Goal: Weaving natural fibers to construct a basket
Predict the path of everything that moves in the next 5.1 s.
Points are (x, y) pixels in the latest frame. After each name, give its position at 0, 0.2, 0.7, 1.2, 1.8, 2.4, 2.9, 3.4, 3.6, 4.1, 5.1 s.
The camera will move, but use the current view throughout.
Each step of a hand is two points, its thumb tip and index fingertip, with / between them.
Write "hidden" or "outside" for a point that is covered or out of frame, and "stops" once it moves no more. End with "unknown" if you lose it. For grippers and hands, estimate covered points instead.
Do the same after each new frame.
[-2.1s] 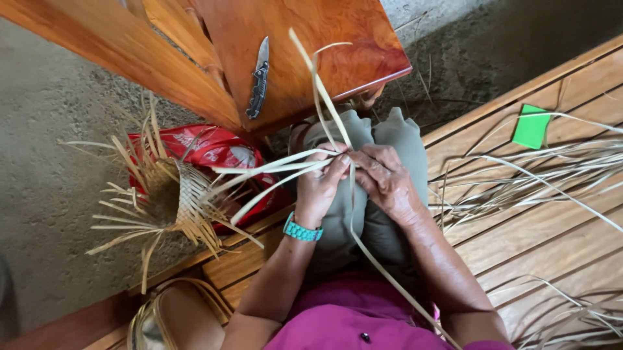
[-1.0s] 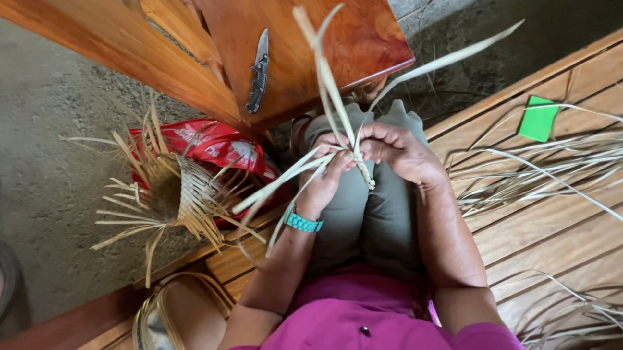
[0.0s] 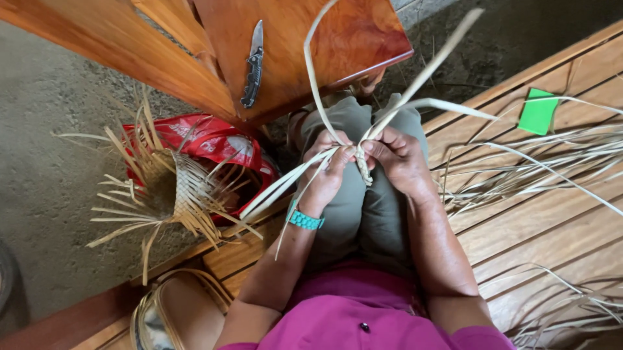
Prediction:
small braid of pale palm strips: (359, 156) (360, 156) (360, 156) (358, 155) (355, 143) (340, 148) (347, 151) (355, 154) (360, 159) (333, 163) (335, 176)
left hand: (357, 145)/(353, 143) (353, 146)/(351, 144) (352, 147)/(349, 143) (350, 148)/(346, 140) (352, 141)/(342, 133) (334, 158)/(338, 145) (322, 141)/(331, 127) (340, 148)/(354, 138) (348, 145)/(358, 143) (335, 162)/(328, 161) (325, 179)/(329, 175)
right hand: (362, 144)/(360, 150) (368, 141)/(365, 150) (362, 144)/(360, 148) (359, 145)/(359, 152) (362, 153)/(357, 155) (347, 155)/(342, 146) (347, 140)/(348, 148) (360, 149)/(356, 152) (375, 149)/(370, 149) (337, 161)/(337, 162) (344, 203)/(338, 198)

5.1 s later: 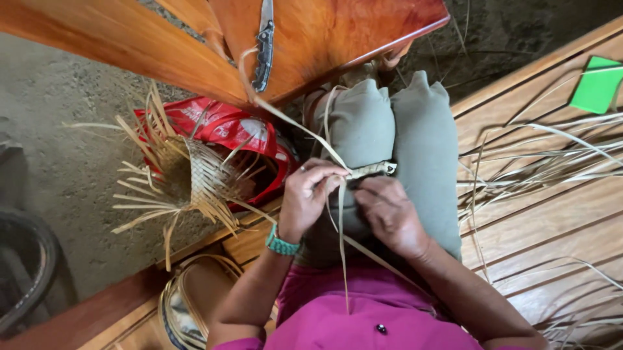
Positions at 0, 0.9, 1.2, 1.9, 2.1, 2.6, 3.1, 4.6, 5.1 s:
small braid of pale palm strips: (354, 173) (348, 171) (348, 171) (347, 175) (348, 177) (349, 177) (347, 179) (344, 183) (350, 184)
left hand: (342, 177)/(347, 172) (343, 169)/(347, 170) (344, 171)/(345, 171) (342, 174)/(340, 177) (344, 176)/(344, 176) (342, 177)/(338, 178) (340, 181)/(342, 176) (343, 188)/(341, 184) (342, 188)/(341, 183)
right hand: (364, 204)/(356, 197) (351, 162)/(343, 160) (350, 164)/(342, 160) (359, 173)/(350, 167) (354, 183)/(358, 171) (352, 181)/(359, 174) (352, 182)/(358, 176) (333, 174)/(337, 174) (353, 178)/(349, 176)

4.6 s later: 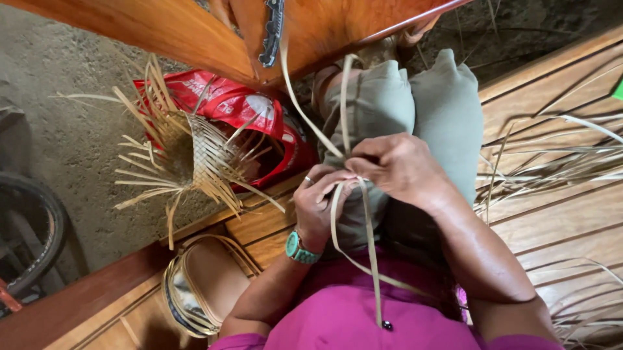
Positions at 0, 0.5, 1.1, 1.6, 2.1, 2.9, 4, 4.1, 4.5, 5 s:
small braid of pale palm strips: (356, 175) (363, 177) (360, 176) (345, 177) (344, 179) (347, 180) (352, 182) (359, 177) (404, 148) (410, 139)
left hand: (355, 180)/(353, 176) (354, 181)/(354, 175) (357, 174)/(351, 172) (349, 161)/(348, 177) (341, 182)/(334, 144) (340, 185)/(328, 162) (338, 191)/(307, 155) (318, 188)/(302, 167) (381, 187)/(375, 152) (401, 134)/(398, 130)
right hand: (345, 165)/(349, 164) (367, 171)/(363, 169) (366, 168)/(364, 169) (354, 187)/(343, 178) (350, 196)/(340, 174) (360, 170)/(360, 168) (337, 183)/(334, 182) (353, 174)/(350, 173) (410, 136)/(410, 131) (391, 132)/(401, 132)

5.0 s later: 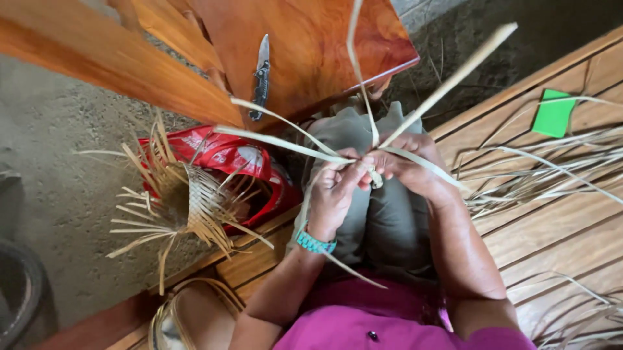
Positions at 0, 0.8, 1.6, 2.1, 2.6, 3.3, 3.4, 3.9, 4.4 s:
small braid of pale palm strips: (373, 167) (383, 135) (391, 136) (386, 142) (386, 143) (383, 143) (383, 143) (392, 146) (393, 149)
left hand: (366, 163)/(364, 162) (374, 130)/(374, 133) (389, 133)/(394, 138) (376, 134)/(383, 137) (379, 135)/(384, 135) (381, 134)/(385, 134) (381, 134)/(385, 135) (385, 140)/(389, 135) (387, 144)/(389, 143)
right hand: (357, 162)/(365, 162) (386, 137)/(381, 136) (399, 139)/(400, 135) (390, 137)/(395, 133) (388, 145)/(394, 138) (383, 137)/(385, 136) (385, 132)/(386, 137) (389, 151)/(393, 138) (396, 144)/(400, 143)

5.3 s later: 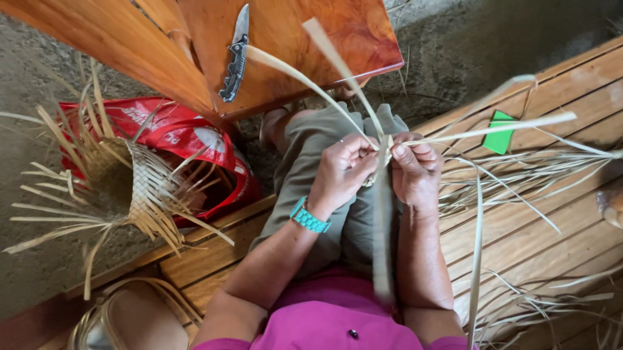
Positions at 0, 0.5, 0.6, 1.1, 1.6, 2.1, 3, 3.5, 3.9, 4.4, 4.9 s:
small braid of pale palm strips: (386, 153) (388, 154) (388, 155) (385, 155) (384, 160) (383, 161) (382, 162) (377, 164) (371, 162) (365, 166) (360, 161)
left hand: (377, 157)/(378, 152) (386, 165)/(387, 152) (385, 156)/(388, 151) (378, 156)/(379, 157) (381, 160)/(377, 163) (375, 153)/(374, 160) (372, 148)/(377, 149) (373, 151)/(373, 151) (358, 150)/(349, 137) (356, 161)/(358, 161) (343, 177)/(342, 163)
right hand: (396, 147)/(396, 147) (397, 147)/(399, 149) (393, 145)/(397, 145) (389, 148)/(391, 148) (392, 150)/(393, 153) (389, 154)/(392, 158) (380, 159)/(392, 158) (382, 151)/(382, 158) (380, 152)/(378, 157) (365, 165)/(365, 162) (362, 165)/(363, 161)

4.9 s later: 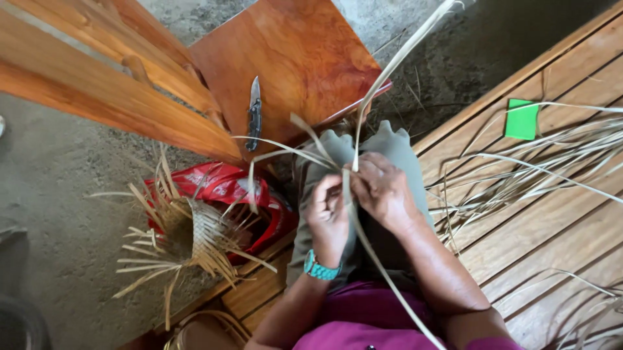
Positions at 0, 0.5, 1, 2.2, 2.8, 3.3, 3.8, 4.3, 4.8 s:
small braid of pale palm strips: (349, 171) (317, 182) (327, 180) (348, 164) (345, 171) (348, 173) (345, 181) (339, 178) (327, 172)
left hand: (343, 188)/(337, 176) (333, 189)/(327, 182) (316, 174)/(314, 164) (341, 159)/(343, 158) (336, 168)/(341, 169) (342, 178)/(340, 175) (339, 181)/(338, 174) (326, 174)/(328, 173) (327, 173)/(329, 169)
right hand: (348, 173)/(348, 169) (320, 206)/(314, 181) (344, 184)/(327, 174) (343, 160)/(344, 157) (340, 161)/(345, 171) (343, 162)/(345, 170) (335, 175)/(340, 182) (343, 171)/(335, 165) (318, 178)/(316, 163)

